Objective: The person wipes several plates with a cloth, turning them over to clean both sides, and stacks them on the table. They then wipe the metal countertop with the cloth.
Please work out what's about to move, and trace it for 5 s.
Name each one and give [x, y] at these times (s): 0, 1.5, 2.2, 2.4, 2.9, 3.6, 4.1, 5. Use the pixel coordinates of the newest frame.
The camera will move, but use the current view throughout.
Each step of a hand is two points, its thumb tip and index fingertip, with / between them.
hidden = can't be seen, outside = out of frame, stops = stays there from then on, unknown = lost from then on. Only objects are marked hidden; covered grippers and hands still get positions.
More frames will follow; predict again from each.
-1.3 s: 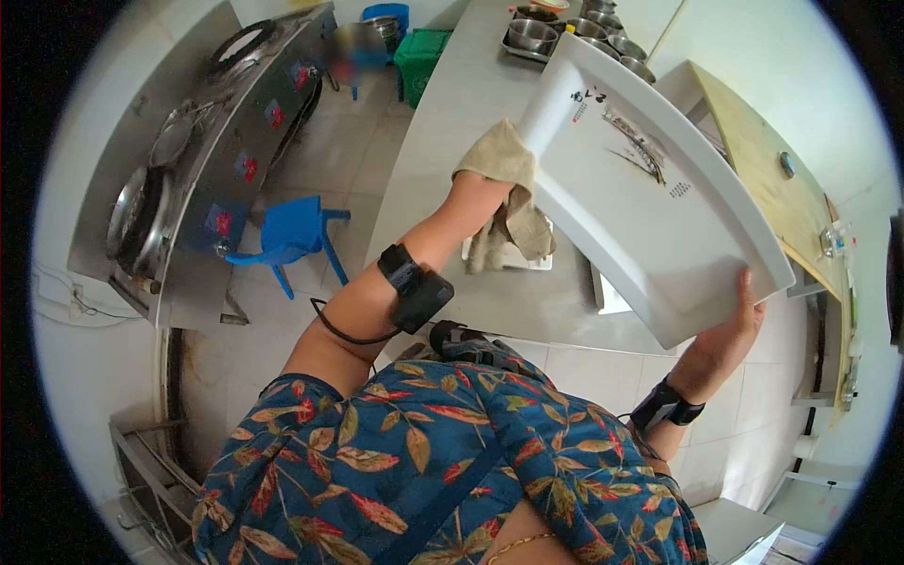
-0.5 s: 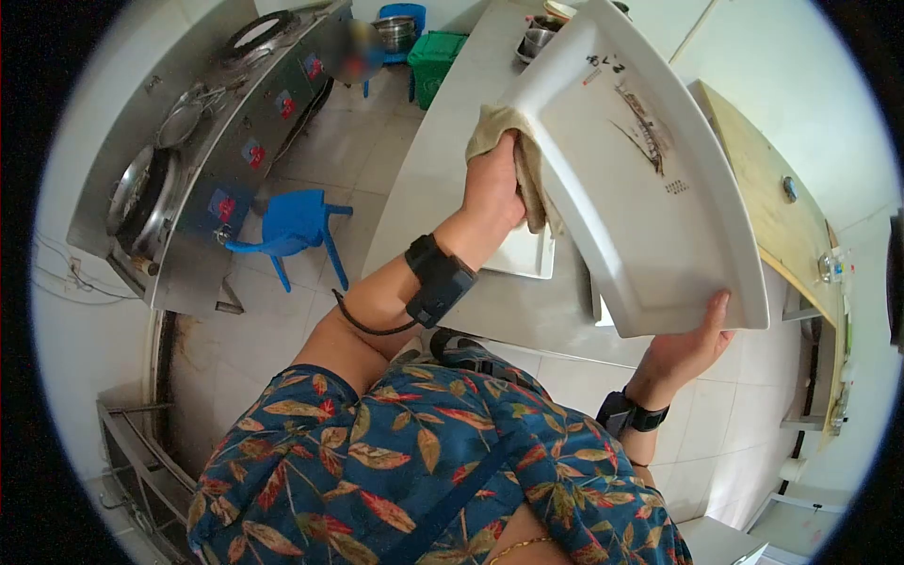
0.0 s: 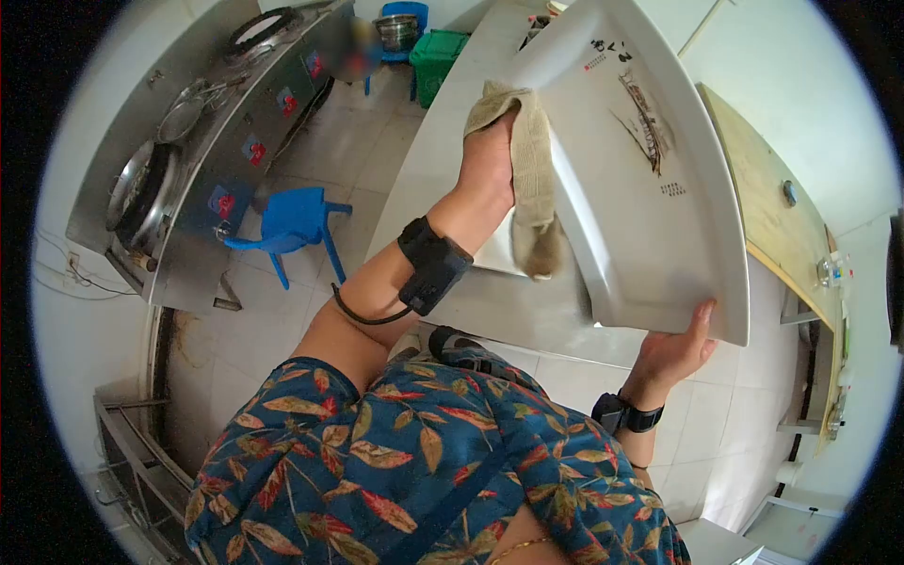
beige cloth: [527, 155] [583, 183] [621, 210] [625, 211] [590, 198] [552, 222] [549, 241] [557, 258]
white rectangular patterned plate: [633, 177] [706, 165] [700, 180] [689, 173] [655, 184] [629, 272] [617, 264] [618, 254]
left hand: [522, 111]/[533, 110] [589, 171]/[589, 156] [635, 223]/[639, 193] [635, 219]/[642, 195] [595, 170]/[597, 154] [552, 192]/[552, 182] [545, 216]/[547, 204] [562, 237]/[569, 219]
right hand: [713, 304]/[715, 278] [699, 247]/[694, 231] [718, 215]/[712, 203] [705, 208]/[697, 198] [695, 231]/[688, 219] [662, 299]/[658, 297] [658, 284]/[666, 275] [770, 178]/[766, 162]

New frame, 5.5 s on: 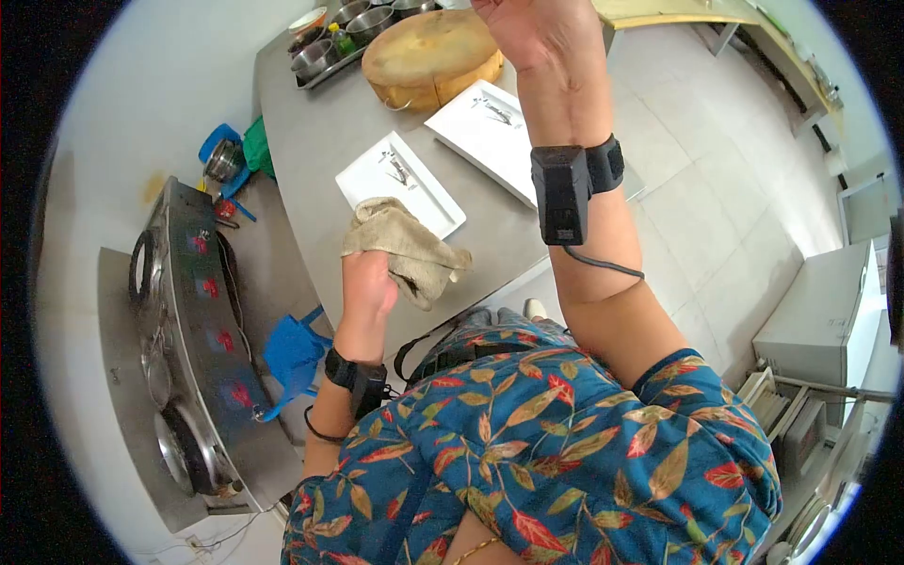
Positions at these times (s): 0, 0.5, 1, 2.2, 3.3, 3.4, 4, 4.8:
beige cloth: [405, 247] [449, 236] [479, 207] [492, 196] [444, 211] [427, 216] [325, 257] [305, 237]
white rectangular patterned plate: [400, 184] [400, 184] [400, 184] [400, 184] [400, 184] [400, 184] [400, 184] [413, 202]
left hand: [393, 228]/[390, 207] [436, 213]/[436, 194] [466, 181]/[462, 166] [480, 169]/[477, 152] [408, 180]/[415, 171] [389, 186]/[397, 176] [290, 249]/[294, 233] [277, 229]/[277, 212]
right hand: outside outside [644, 12]/[637, 2] [703, 52]/[693, 40] [680, 29]/[667, 18] [669, 21]/[656, 11] [471, 83]/[468, 83] [449, 202]/[455, 184]

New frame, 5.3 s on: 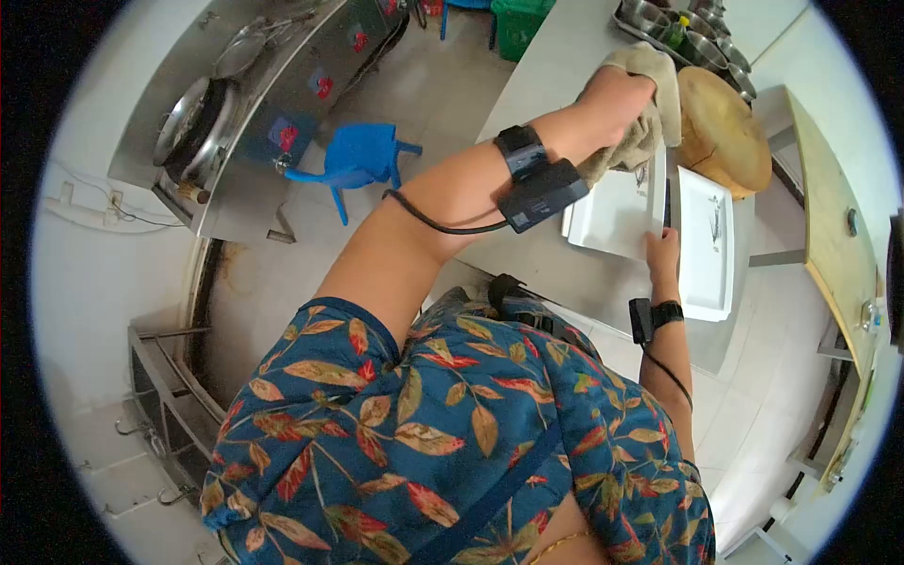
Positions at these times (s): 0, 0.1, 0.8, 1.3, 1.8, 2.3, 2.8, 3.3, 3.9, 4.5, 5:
beige cloth: [650, 110] [665, 110] [694, 108] [666, 109] [659, 176] [675, 183] [707, 150] [720, 111] [723, 108] [672, 115] [693, 130]
white rectangular patterned plate: [620, 202] [619, 204] [650, 206] [717, 147] [762, 163] [772, 176] [751, 182] [733, 207] [733, 208] [729, 207] [694, 229]
left hand: [650, 83]/[657, 80] [667, 91]/[672, 92] [705, 72]/[714, 63] [684, 93]/[674, 43] [678, 160]/[690, 143] [698, 161]/[716, 151] [731, 125]/[724, 109] [744, 75]/[744, 62] [756, 68]/[762, 62] [715, 90]/[721, 76] [731, 104]/[742, 87]
right hand: [648, 234]/[659, 233] [650, 236]/[661, 233] [678, 253]/[682, 238] [727, 260]/[744, 232] [751, 250]/[760, 232] [761, 255]/[770, 239] [745, 251]/[756, 233] [744, 271]/[756, 249] [744, 276]/[755, 252] [749, 287]/[758, 261] [730, 280]/[738, 254]

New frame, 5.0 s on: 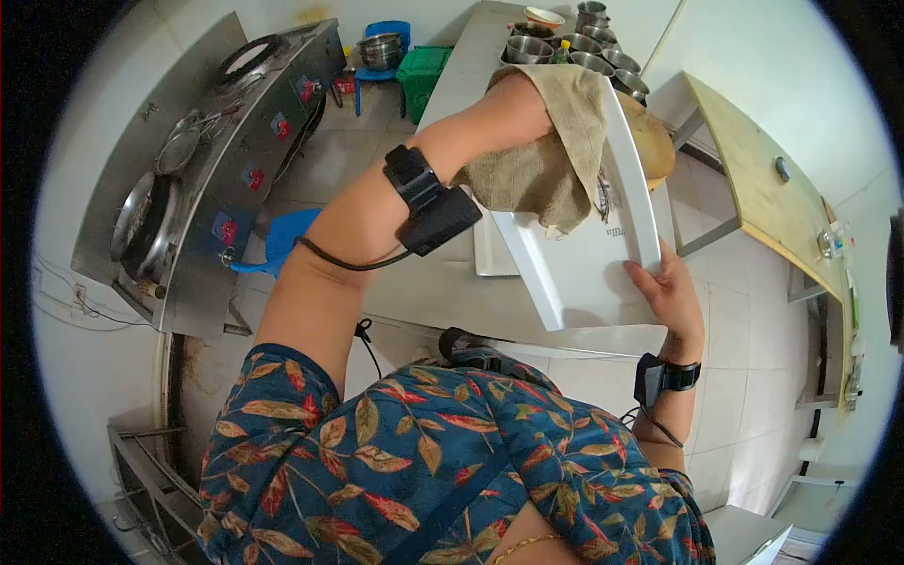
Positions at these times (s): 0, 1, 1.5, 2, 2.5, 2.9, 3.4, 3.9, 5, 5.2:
beige cloth: [551, 148] [557, 209] [555, 216] [570, 216] [518, 165] [489, 158] [596, 248] [523, 127] [589, 201] [603, 207]
white rectangular patterned plate: [586, 233] [645, 155] [669, 145] [680, 146] [669, 128] [636, 136] [644, 112] [629, 123] [711, 167] [719, 169]
left hand: [579, 112]/[589, 92] [556, 176]/[557, 160] [550, 200]/[554, 179] [591, 209]/[586, 186] [534, 144]/[538, 120] [480, 91]/[485, 76] [610, 249]/[624, 237] [546, 121]/[548, 97] [598, 173]/[595, 158] [614, 189]/[609, 167]
right hand: [631, 266]/[634, 241] [665, 230]/[671, 212] [662, 204]/[678, 189] [663, 197]/[662, 190] [790, 218]/[779, 191] [713, 220]/[716, 211] [681, 200]/[685, 194] [727, 221]/[729, 189] [709, 228]/[709, 217] [719, 227]/[720, 216]

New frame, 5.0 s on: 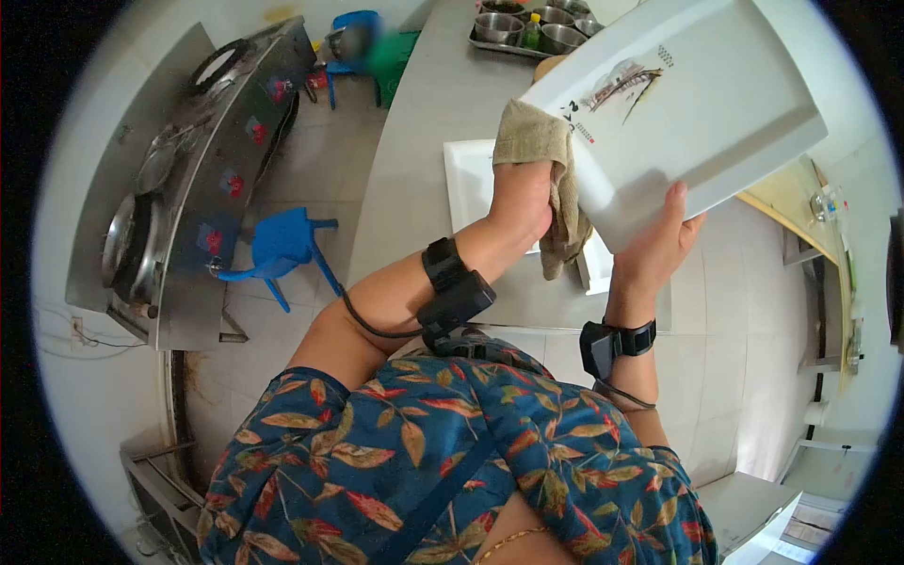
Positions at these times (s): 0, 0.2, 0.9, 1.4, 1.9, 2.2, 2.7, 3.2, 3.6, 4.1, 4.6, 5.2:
beige cloth: [548, 169] [564, 174] [593, 252] [476, 200] [468, 212] [446, 209] [389, 188] [328, 207] [334, 195] [385, 138] [458, 221] [470, 206]
white rectangular patterned plate: [671, 113] [683, 116] [677, 136] [632, 227] [612, 221] [600, 224] [592, 220] stops
white rectangular patterned plate: [473, 184] [473, 184] [473, 184] [473, 184] [473, 184] [473, 184] [473, 184] [482, 197] [452, 189] [453, 183] [531, 108] [571, 69]
left hand: [554, 138]/[550, 123] [574, 153]/[567, 131] [617, 231]/[618, 221] [445, 159]/[474, 157] [428, 177]/[456, 167] [405, 178]/[429, 160] [345, 166]/[368, 145] [293, 187]/[317, 170] [311, 173]/[334, 157] [385, 112]/[391, 96] [474, 203]/[475, 185] [477, 180]/[479, 167]
right hand: [683, 187]/[684, 175] [695, 185]/[697, 174] [693, 178]/[692, 170] [660, 249]/[654, 244] [643, 236]/[651, 228] [630, 235]/[641, 222] [532, 231]/[548, 216] [534, 226]/[542, 216] [507, 230]/[517, 213] [539, 270]/[547, 238] [596, 215]/[611, 187] [588, 187]/[625, 163]

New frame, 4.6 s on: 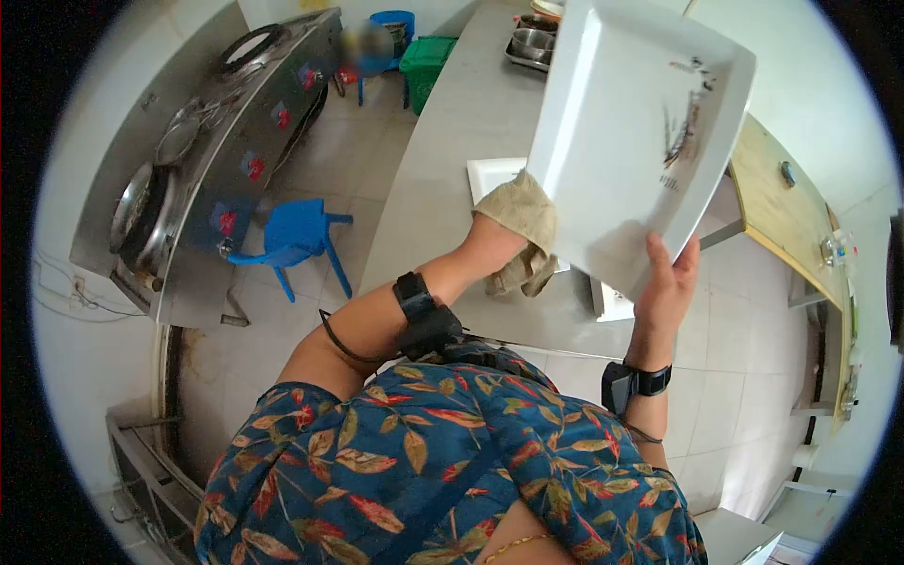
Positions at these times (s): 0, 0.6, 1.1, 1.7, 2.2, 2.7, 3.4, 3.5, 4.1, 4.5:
beige cloth: [523, 226] [550, 212] [478, 180] [521, 171] [530, 141] [567, 232] [569, 199] [560, 188] [612, 238] [505, 166]
white rectangular patterned plate: [636, 141] [682, 122] [630, 144] [645, 147] [651, 145] [641, 110] [714, 144] [716, 142] [743, 149] [661, 166]
left hand: [539, 211]/[542, 195] [561, 191]/[562, 180] [497, 155]/[499, 126] [518, 114]/[509, 97] [531, 110]/[532, 102] [571, 198]/[571, 173] [572, 159]/[565, 136] [568, 161]/[560, 139] [628, 224]/[624, 204] [536, 164]/[531, 133]
right hand: [655, 235]/[666, 212] [662, 211]/[686, 195] [773, 219]/[781, 194] [741, 252]/[743, 237] [721, 263]/[729, 243] [734, 243]/[734, 196] [719, 214]/[713, 203] [722, 217]/[715, 207] [728, 221]/[717, 205] [761, 263]/[748, 240]

